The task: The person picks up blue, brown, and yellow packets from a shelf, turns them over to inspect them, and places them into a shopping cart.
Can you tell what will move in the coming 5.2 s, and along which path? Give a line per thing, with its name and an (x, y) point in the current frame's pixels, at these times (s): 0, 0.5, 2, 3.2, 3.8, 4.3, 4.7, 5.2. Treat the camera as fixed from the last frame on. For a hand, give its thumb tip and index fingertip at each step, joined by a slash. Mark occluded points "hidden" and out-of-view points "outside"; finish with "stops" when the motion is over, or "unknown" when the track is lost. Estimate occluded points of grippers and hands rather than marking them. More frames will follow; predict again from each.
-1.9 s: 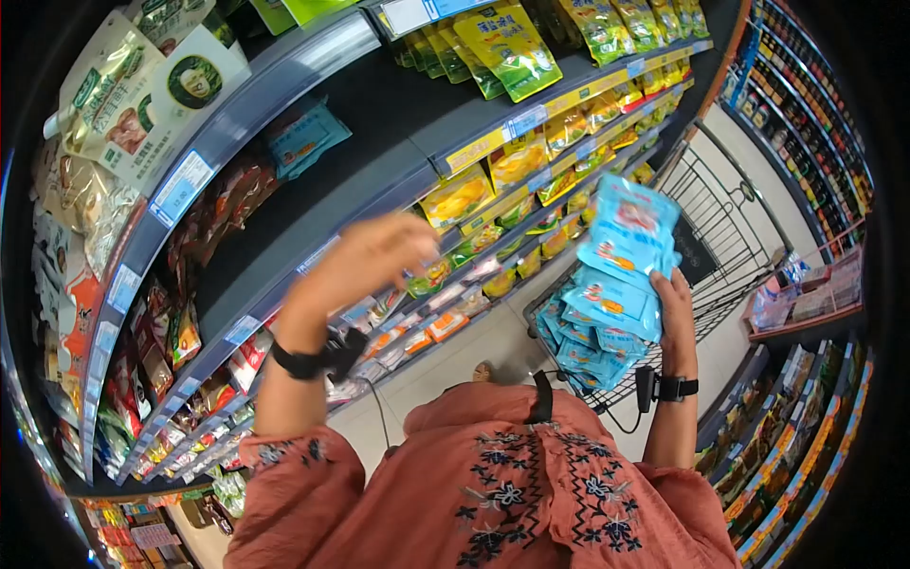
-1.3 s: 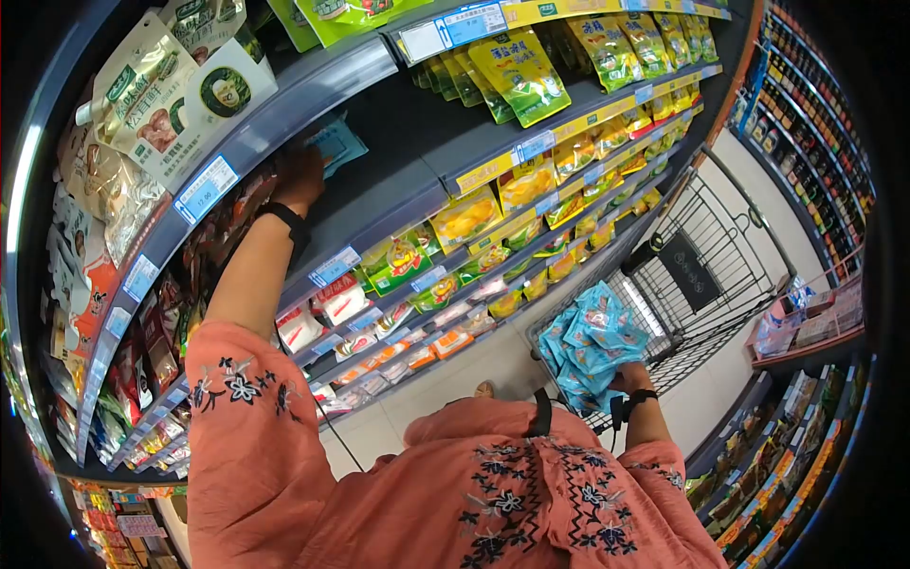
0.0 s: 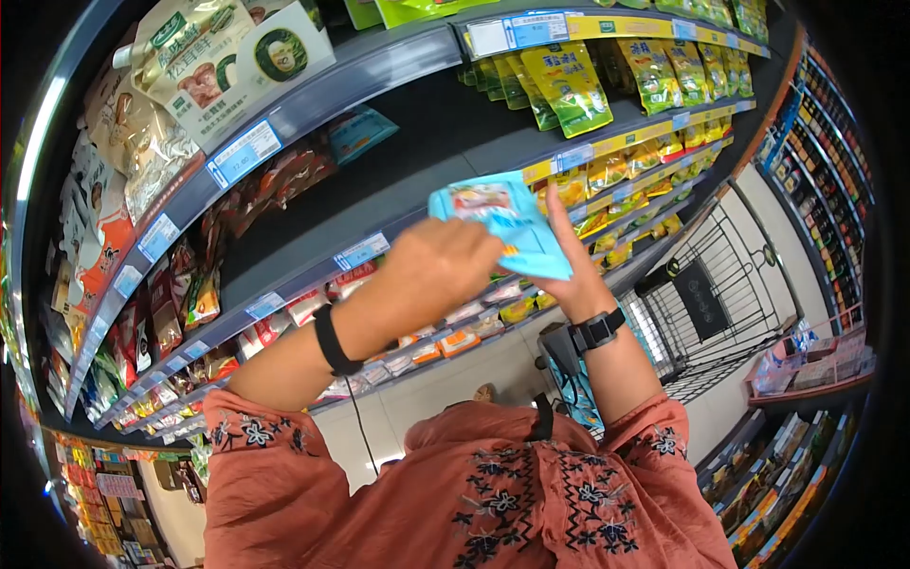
light blue packets bunch: (500, 223) (605, 304) (568, 397) hidden hidden hidden hidden hidden
light blue packets bunch: (361, 132) (363, 128) (547, 252) (613, 358) hidden hidden hidden hidden
stack of brown soup seasoning packets: (291, 171) (291, 171) (291, 171) (291, 171) (278, 185) (308, 174) stops
left hand: (481, 269)/(480, 254) (353, 149)/(350, 149) (546, 336)/(549, 318) (498, 395)/(491, 385) (224, 227)/(215, 198) (277, 187)/(266, 162) (281, 184)/(269, 163) (285, 185)/(270, 159)
right hand: (559, 186)/(495, 196) (635, 304)/(617, 290) (642, 277)/(579, 285) (655, 373)/(653, 374) (338, 191)/(347, 189) (317, 157)/(317, 164) (310, 159)/(315, 163) (319, 159)/(319, 162)

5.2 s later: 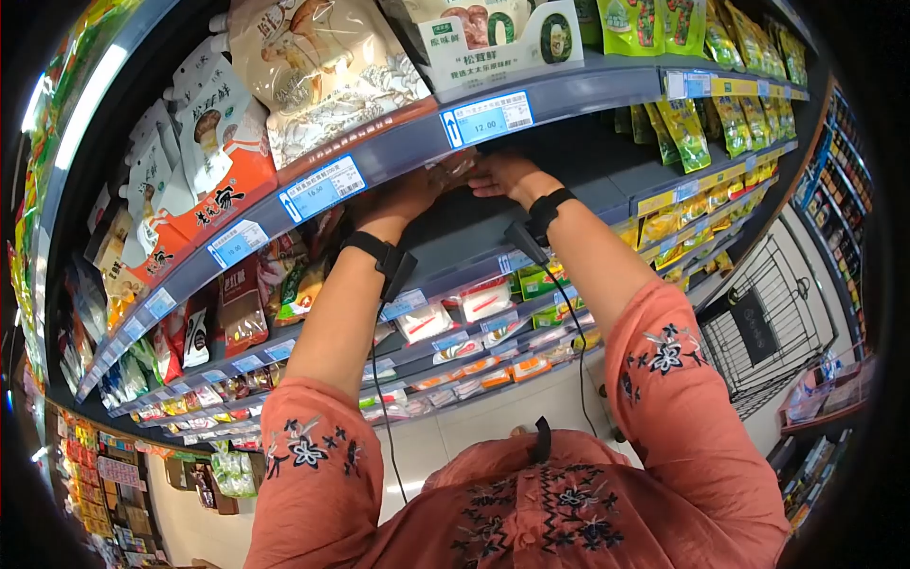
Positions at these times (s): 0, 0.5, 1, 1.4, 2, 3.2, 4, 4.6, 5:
stack of brown soup seasoning packets: (452, 171) (486, 189) (489, 191) (509, 194) (697, 307) (740, 359) (717, 377) hidden hidden
left hand: (444, 176)/(424, 146) (457, 180)/(435, 173) (457, 165)/(449, 166) (471, 173)/(465, 170) (691, 330)/(666, 268) (707, 364)/(694, 335) (628, 361)/(608, 339) (361, 220)/(334, 206) (383, 205)/(354, 185)
right hand: (473, 158)/(468, 162) (533, 191)/(528, 204) (509, 144)/(509, 175) (539, 147)/(520, 175) (716, 316)/(689, 305) (744, 367)/(736, 364) (719, 386)/(714, 376) (676, 221)/(654, 213) (442, 178)/(440, 186)

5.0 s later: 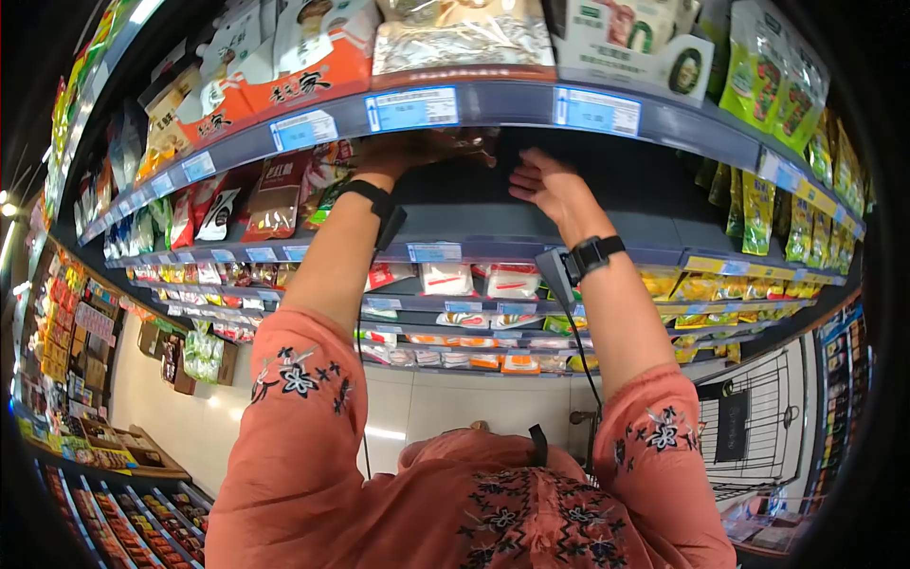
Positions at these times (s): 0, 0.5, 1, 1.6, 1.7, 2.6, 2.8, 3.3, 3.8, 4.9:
stack of brown soup seasoning packets: (458, 145) (452, 148) (460, 152) (498, 169) (505, 174) (500, 178) (509, 181) (570, 222) (685, 359) (697, 455)
left hand: (457, 152)/(435, 123) (439, 139)/(421, 114) (433, 135)/(424, 115) (469, 177)/(455, 132) (473, 189)/(458, 141) (467, 139)/(474, 143) (471, 150)/(480, 166) (565, 209)/(543, 182) (695, 382)/(687, 334) (705, 452)/(700, 438)
right hand: (523, 150)/(517, 158) (494, 134)/(490, 136) (489, 146)/(488, 147) (528, 187)/(527, 192) (537, 197)/(536, 204) (549, 161)/(536, 170) (553, 158)/(538, 165) (618, 223)/(596, 208) (719, 373)/(704, 352) (693, 476)/(691, 467)

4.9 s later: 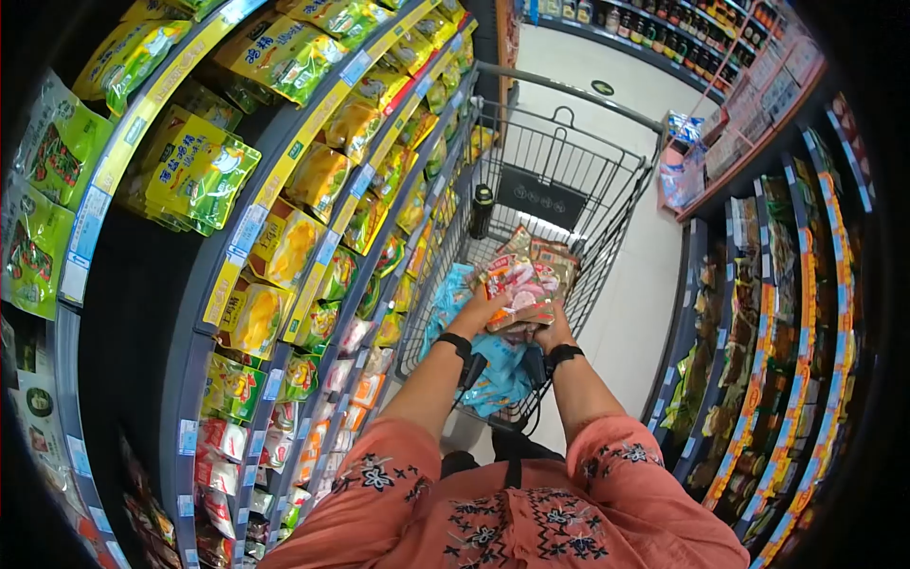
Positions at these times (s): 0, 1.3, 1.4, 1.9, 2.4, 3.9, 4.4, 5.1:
stack of brown soup seasoning packets: (520, 289) (499, 308) stops
brown and orange rib soup packet: hidden (129, 476) (129, 476) (130, 477) (145, 511) (141, 490) (146, 480) (151, 476)
left hand: (508, 294)/(496, 283) (149, 497)/(136, 496) (154, 502)/(138, 498) (142, 479)/(141, 473) (167, 518)/(160, 516) (161, 542)/(160, 541) (146, 515)/(130, 513) (180, 519)/(159, 514)
right hand: (549, 297)/(535, 296) (249, 438)/(253, 439) (211, 465)/(215, 465) (152, 499)/(157, 496) (143, 491)/(150, 491) (136, 467)/(133, 460) (143, 459)/(145, 454) (149, 460)/(155, 444)

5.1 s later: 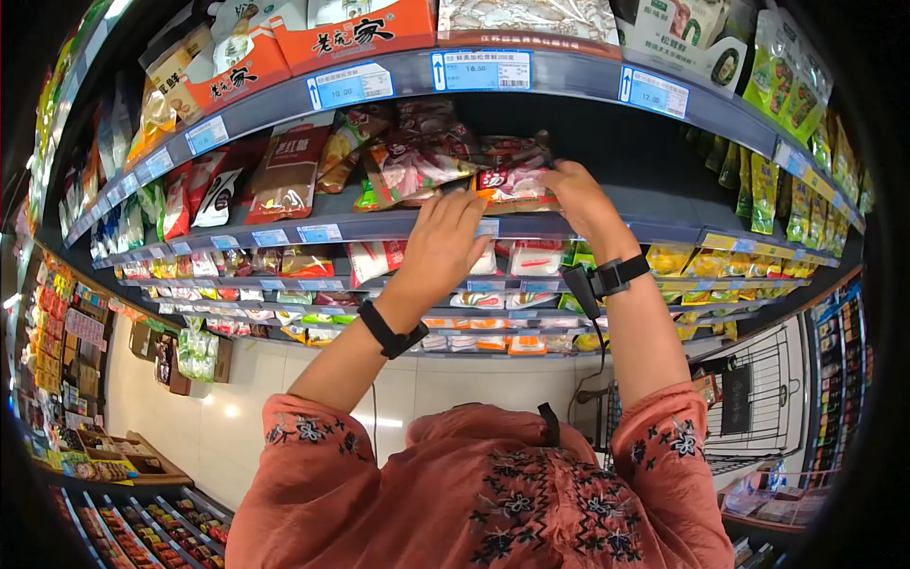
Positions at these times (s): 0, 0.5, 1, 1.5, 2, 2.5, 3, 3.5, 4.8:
brown and orange rib soup packet: (515, 175) (511, 175) (530, 177) (524, 186) (552, 245) (555, 250) (561, 258) stops
brown and orange rib soup packet: (419, 161) (424, 156) (442, 123) (553, 215) (531, 196) (550, 198) stops
left hand: (484, 237)/(486, 200) (423, 187)/(404, 161) (416, 133)/(406, 125) (536, 233)/(537, 213) (495, 180)/(485, 172) (522, 192)/(518, 169) (530, 187)/(528, 166) (529, 200)/(530, 176) (535, 212)/(534, 179)
right hand: (541, 173)/(540, 173) (541, 172)/(540, 174) (558, 175)/(554, 165) (602, 237)/(582, 238) (574, 226)/(553, 223) (589, 249)/(573, 236) (595, 253)/(583, 249) (602, 246)/(579, 234) (592, 240)/(577, 229)

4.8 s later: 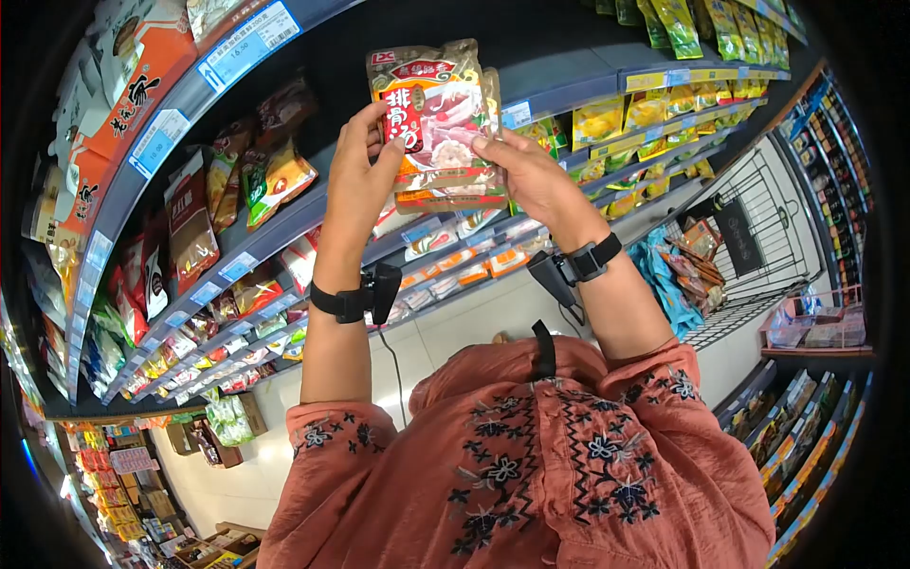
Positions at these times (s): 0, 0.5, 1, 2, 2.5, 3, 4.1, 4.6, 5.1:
brown and orange rib soup packet: (458, 178) (482, 190) (587, 239) (579, 250) (574, 237) (573, 241) (577, 227) (591, 222) (597, 227)
brown and orange rib soup packet: (431, 117) (443, 117) (562, 190) (545, 199) (489, 194) (493, 197) (470, 197) stops
left hand: (400, 141)/(385, 108) (439, 147)/(402, 109) (553, 213)/(541, 182) (522, 200)/(557, 189) (468, 215)/(492, 194) (464, 217)/(495, 192) (435, 195)/(498, 170) (430, 184)/(499, 163) (430, 187)/(503, 167)
right hand: (479, 137)/(462, 133) (499, 149)/(483, 136) (581, 247)/(575, 207) (610, 243)/(594, 237) (632, 223)/(613, 203) (624, 220)/(615, 210) (626, 211)/(612, 198) (638, 211)/(622, 194) (639, 214)/(626, 195)

